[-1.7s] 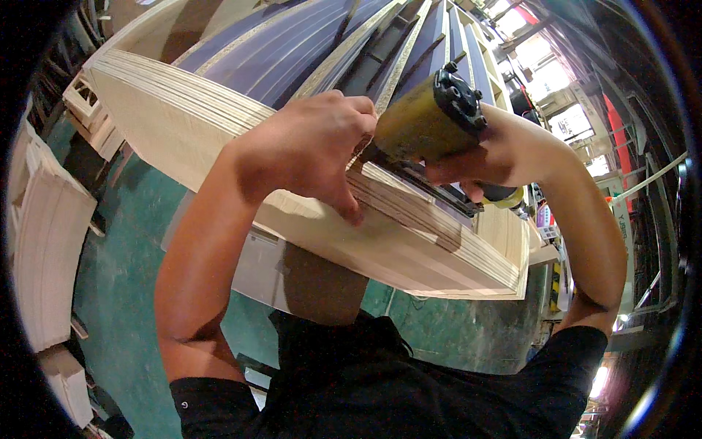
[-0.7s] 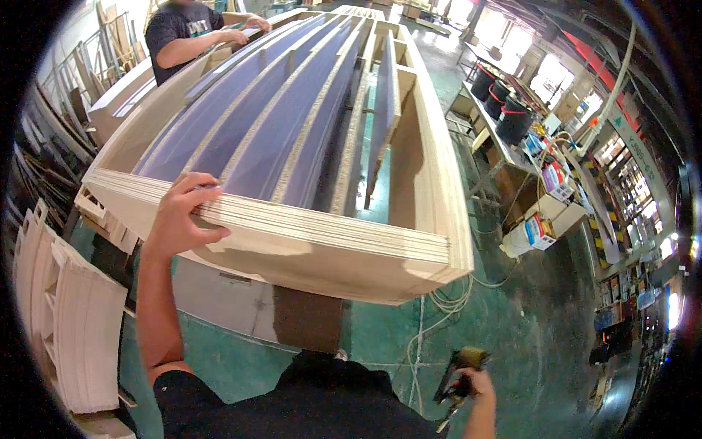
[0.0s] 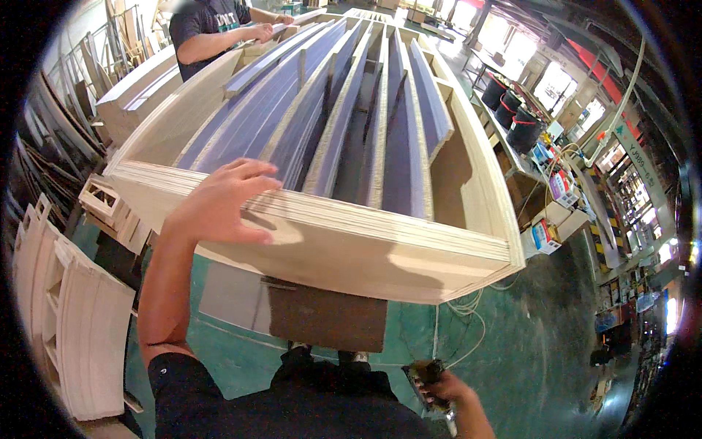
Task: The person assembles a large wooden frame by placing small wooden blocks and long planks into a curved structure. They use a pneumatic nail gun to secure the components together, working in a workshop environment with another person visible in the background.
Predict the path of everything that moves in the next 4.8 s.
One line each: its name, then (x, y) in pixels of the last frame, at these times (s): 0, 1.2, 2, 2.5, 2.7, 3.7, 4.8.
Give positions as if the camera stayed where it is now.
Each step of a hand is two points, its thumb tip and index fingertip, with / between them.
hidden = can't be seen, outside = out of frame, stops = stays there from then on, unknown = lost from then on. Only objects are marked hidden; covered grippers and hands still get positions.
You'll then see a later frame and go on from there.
yellow and black pneumatic nail gun: (430, 382) (297, 150) (301, 147) (256, 105) (213, 127) (242, 139) (216, 132)
left hand: (265, 238)/(277, 182) (252, 219)/(272, 157) (252, 218)/(271, 158) (196, 206)/(196, 146) (194, 202)/(201, 138) (200, 212)/(203, 169) (195, 207)/(211, 164)
right hand: (419, 389)/(418, 381) (309, 181)/(299, 175) (313, 180)/(304, 175) (273, 132)/(264, 127) (226, 150)/(224, 149) (255, 174)/(247, 163) (223, 162)/(223, 155)

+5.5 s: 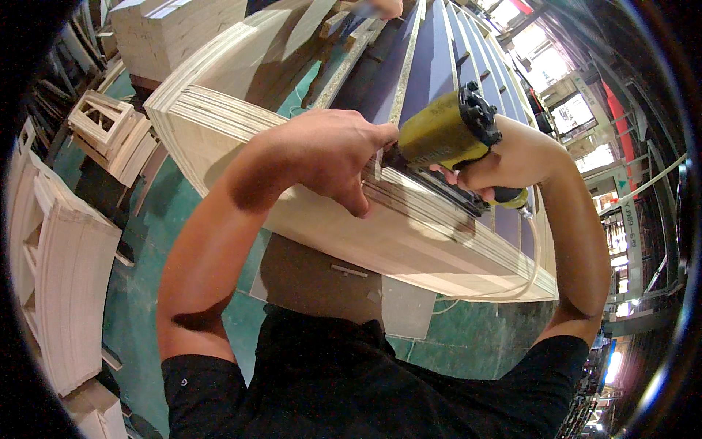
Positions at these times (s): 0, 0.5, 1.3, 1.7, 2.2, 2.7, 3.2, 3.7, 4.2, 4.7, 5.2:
yellow and black pneumatic nail gun: (448, 136) (469, 158) (489, 254) (493, 252) (513, 230) (397, 89) (371, 86) (373, 84) (378, 89) (418, 106) (486, 363)
left hand: (359, 209)/(377, 151) (358, 204)/(377, 153) (407, 250)/(405, 240) (411, 247)/(404, 243) (347, 238)/(349, 202) (281, 175)/(318, 106) (283, 178)/(313, 109) (287, 177)/(313, 108) (282, 178)/(310, 110) (279, 176)/(310, 109) (249, 171)/(264, 134)
right hand: (466, 190)/(445, 171) (479, 212)/(465, 193) (499, 283)/(497, 251) (501, 281)/(498, 248) (514, 268)/(511, 229) (426, 155)/(400, 128) (392, 137)/(360, 112) (391, 139)/(368, 117) (389, 145)/(375, 128) (434, 167)/(416, 137) (484, 382)/(478, 359)

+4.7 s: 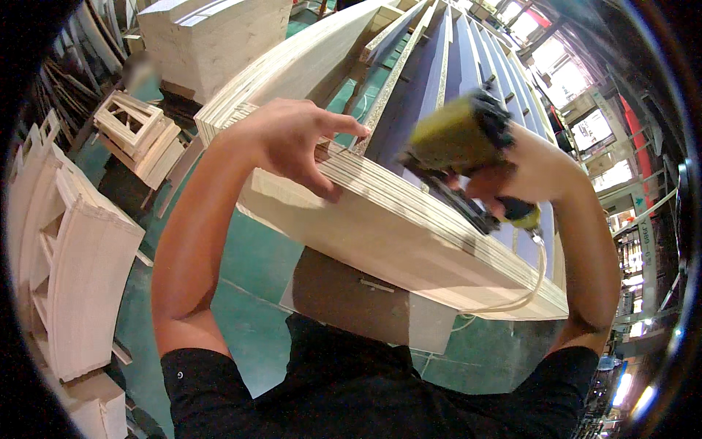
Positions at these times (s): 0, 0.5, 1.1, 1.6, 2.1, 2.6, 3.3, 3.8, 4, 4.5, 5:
yellow and black pneumatic nail gun: (461, 145) (501, 378) (426, 400) (455, 398) (495, 354) (513, 305) (518, 241) (515, 201) (516, 189) (512, 176) (493, 155)
left hand: (330, 199)/(358, 137) (298, 191)/(314, 158) (496, 354)/(494, 350) (488, 353)/(486, 352) (491, 307)/(485, 313) (456, 299)/(449, 294) (483, 196)/(479, 196) (474, 205)/(473, 208) (475, 187)/(473, 191) (469, 167)/(469, 172) (514, 130)/(509, 130)
right hand: (472, 201)/(457, 172) (498, 396)/(495, 374) (421, 403)/(422, 401) (450, 399)/(450, 403) (491, 354)/(490, 357) (511, 309)/(510, 311) (517, 244)/(518, 244) (514, 203)/(513, 202) (514, 191)/(514, 191) (512, 178)/(512, 180) (493, 158)/(492, 159)

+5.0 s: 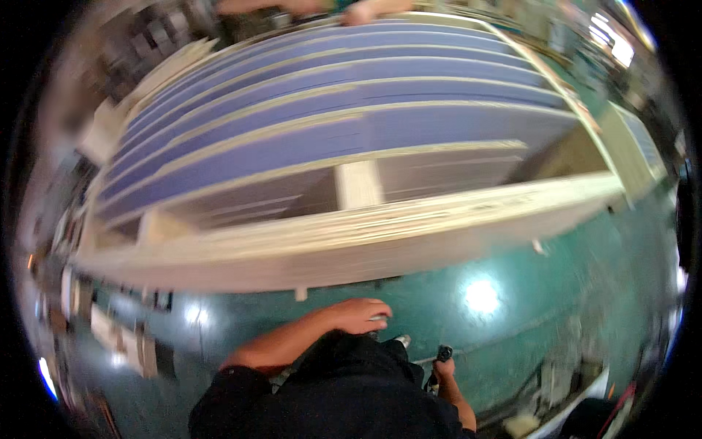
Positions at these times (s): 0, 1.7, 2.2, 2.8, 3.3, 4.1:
yellow and black pneumatic nail gun: (442, 358) (180, 122) (163, 146) (173, 141) (290, 80) (322, 105)
left hand: (382, 326)/(384, 318) (175, 193)/(172, 180) (179, 191)/(177, 178) (178, 192)/(175, 180) (184, 193)/(183, 177) (280, 163)/(273, 154)
right hand: (434, 360)/(437, 361) (182, 143)/(186, 114) (165, 162)/(173, 154) (175, 158)/(183, 152) (298, 107)/(304, 97) (340, 123)/(336, 119)

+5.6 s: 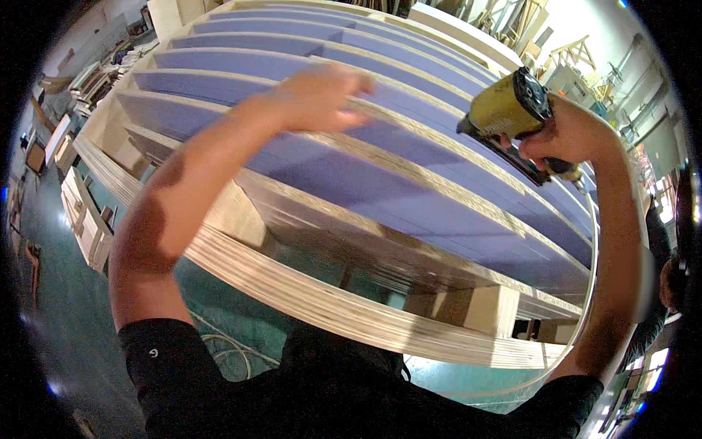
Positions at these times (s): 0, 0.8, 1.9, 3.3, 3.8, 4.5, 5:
yellow and black pneumatic nail gun: (509, 114) (325, 47) (345, 51) (524, 141) (527, 144) (533, 99) (373, 29)
left hand: (365, 127)/(368, 91) (310, 102)/(309, 83) (303, 102)/(306, 84) (450, 165)/(438, 141) (448, 164)/(438, 141) (423, 124)/(418, 99) (311, 75)/(320, 55)
right hand: (524, 154)/(509, 132) (338, 68)/(338, 70) (358, 73)/(356, 76) (534, 174)/(528, 169) (536, 177)/(529, 169) (549, 128)/(539, 116) (395, 47)/(386, 44)

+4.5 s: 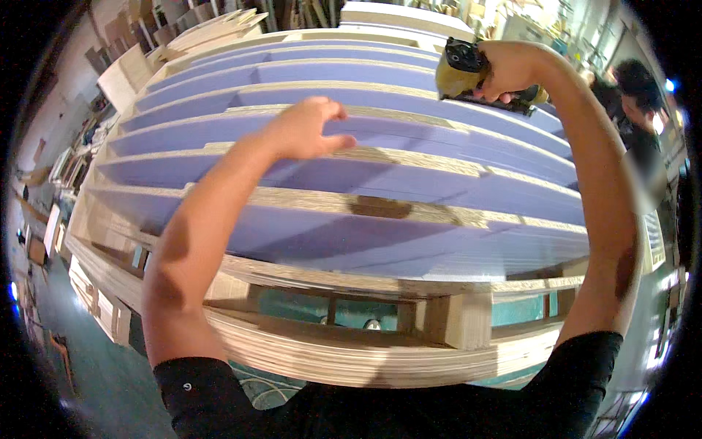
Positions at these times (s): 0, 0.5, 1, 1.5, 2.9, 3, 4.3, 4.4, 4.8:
yellow and black pneumatic nail gun: (463, 74) (273, 67) (245, 77) (251, 76) (248, 76) (247, 77) (450, 91) stops
left hand: (349, 148)/(340, 121) (242, 128)/(247, 104) (251, 128)/(255, 106) (252, 128)/(255, 105) (250, 130)/(250, 114) (250, 129)/(251, 114) (372, 139)/(361, 118) (373, 140)/(364, 118) (394, 115)/(368, 116)
right hand: (491, 100)/(477, 89) (297, 78)/(291, 77) (263, 89)/(263, 91) (266, 92)/(268, 89) (264, 90)/(267, 90) (262, 91)/(266, 91) (471, 121)/(468, 114) stops

